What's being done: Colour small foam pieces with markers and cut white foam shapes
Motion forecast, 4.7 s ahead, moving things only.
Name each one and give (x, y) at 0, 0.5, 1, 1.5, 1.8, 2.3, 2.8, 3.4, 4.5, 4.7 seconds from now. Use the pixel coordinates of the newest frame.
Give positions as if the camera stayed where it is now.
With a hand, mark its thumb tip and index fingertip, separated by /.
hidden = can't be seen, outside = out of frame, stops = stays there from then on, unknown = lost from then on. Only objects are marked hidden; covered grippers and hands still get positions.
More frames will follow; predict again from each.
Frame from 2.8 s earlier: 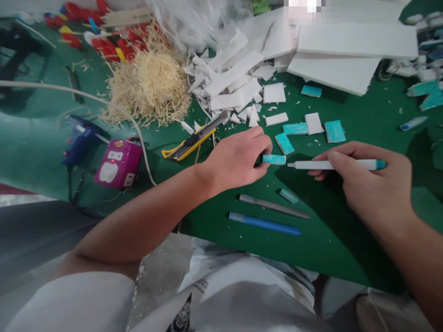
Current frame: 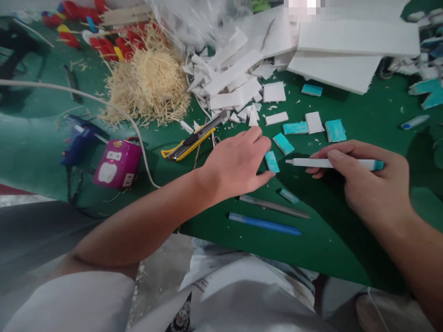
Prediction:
white marker with teal end: (334, 163) (328, 167) (329, 163) (329, 162) (330, 166) (327, 160) (329, 170) (328, 167) (324, 160) (324, 165)
left hand: (267, 171)/(261, 154) (268, 171)/(270, 154) stops
right hand: (324, 154)/(315, 161) (317, 155)/(308, 165) (319, 154)/(309, 162) (319, 154)/(309, 160) (317, 155)/(308, 164) (316, 153)/(308, 158) (315, 159)/(306, 170) (317, 156)/(309, 166) (315, 154)/(307, 158) (314, 156)/(307, 164)

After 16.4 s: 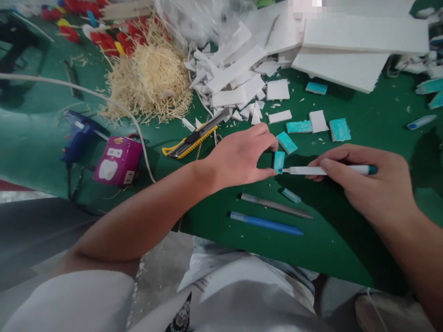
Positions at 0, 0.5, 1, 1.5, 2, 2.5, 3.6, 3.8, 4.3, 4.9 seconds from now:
white marker with teal end: (330, 170) (326, 161) (325, 161) (324, 169) (323, 166) (321, 162) (328, 165) (335, 159) (338, 160) (329, 168)
right hand: (317, 156)/(315, 165) (318, 157)/(311, 161) (318, 156)/(311, 160) (312, 160)/(309, 166) (313, 159)/(306, 164) (313, 155)/(305, 160) (318, 157)/(312, 162) (326, 148)/(320, 155) (320, 149)/(324, 155) (312, 158)/(313, 166)

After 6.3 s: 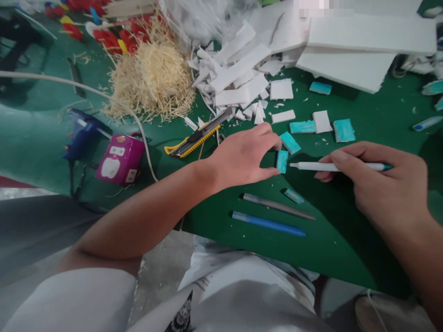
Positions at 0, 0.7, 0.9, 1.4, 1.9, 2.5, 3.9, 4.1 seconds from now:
white marker with teal end: (341, 167) (365, 156) (374, 154) (368, 154) (371, 155) (341, 166) (335, 172) (334, 164)
small teal-coloured foam strip: (282, 161) (291, 143) (289, 146) stops
small teal-coloured foam rectangle: (290, 143) (297, 137) stops
small white foam strip: (283, 116) (283, 116) (289, 115) (285, 123) (277, 162) (273, 157) stops
left hand: (272, 170)/(275, 153) (290, 149)/(287, 128) (280, 127)/(292, 117) (272, 125)/(280, 123) (260, 158)/(280, 155) (260, 161)/(261, 155) (262, 158)/(263, 156) (263, 158)/(264, 157)
right hand: (326, 155)/(322, 164) (351, 143)/(344, 149) (365, 139)/(354, 146) (357, 140)/(348, 144) (358, 141)/(351, 150) (314, 161)/(319, 159) (311, 163)/(314, 168) (316, 158)/(316, 162)

